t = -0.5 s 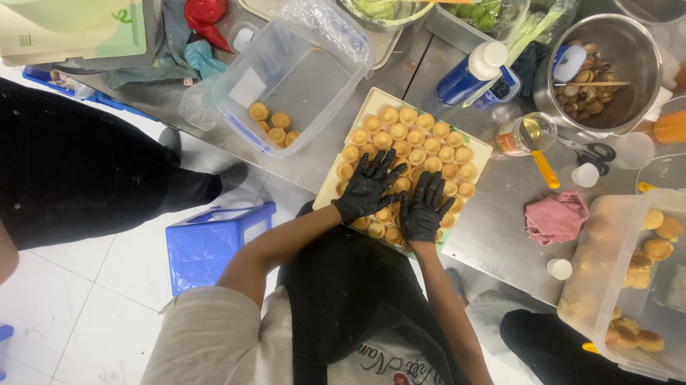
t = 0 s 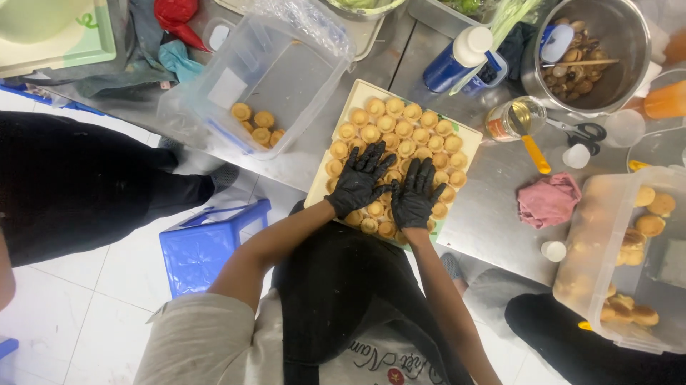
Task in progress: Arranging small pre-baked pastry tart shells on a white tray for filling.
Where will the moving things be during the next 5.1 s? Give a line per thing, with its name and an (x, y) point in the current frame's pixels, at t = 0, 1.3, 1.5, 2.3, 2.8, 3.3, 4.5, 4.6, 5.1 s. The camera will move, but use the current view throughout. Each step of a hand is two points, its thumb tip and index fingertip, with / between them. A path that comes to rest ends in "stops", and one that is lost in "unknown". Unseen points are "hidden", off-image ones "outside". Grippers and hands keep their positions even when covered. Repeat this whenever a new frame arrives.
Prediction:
pink cloth: (548, 200) (548, 200) (548, 200) (509, 223) (559, 278) (528, 247) (538, 235) (528, 233) (511, 231)
left hand: (392, 188)/(394, 156) (391, 174)/(395, 143) (389, 176)/(392, 146) (517, 184)/(515, 211) (530, 203)/(555, 248) (510, 229)/(519, 250) (514, 218)/(522, 237) (515, 216)/(522, 233) (524, 216)/(527, 215)
right hand: (397, 184)/(419, 161) (413, 176)/(439, 155) (462, 189)/(490, 173) (480, 225)/(509, 225) (572, 278)/(572, 274) (544, 249)/(562, 247) (567, 244)/(590, 238) (577, 243)/(601, 236) (546, 238)/(539, 214)

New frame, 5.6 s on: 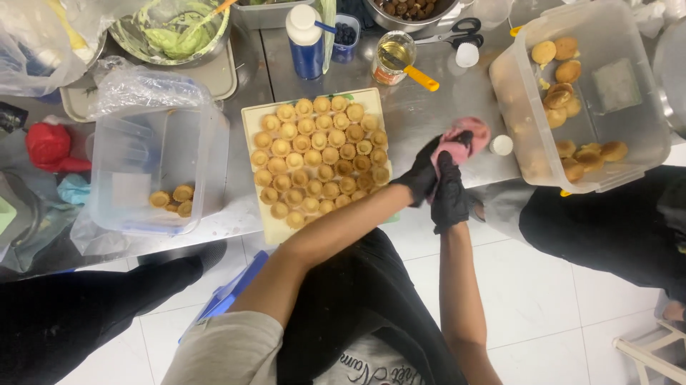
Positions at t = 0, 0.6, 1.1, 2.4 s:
pink cloth: (459, 144) (444, 162) (433, 144) (454, 119)
left hand: (430, 135)/(445, 135) (444, 180)/(451, 171) (434, 165)/(434, 164) unknown
right hand: (450, 162)/(448, 147) (471, 143)/(458, 155) (428, 152)/(444, 140) (533, 161)/(523, 141)

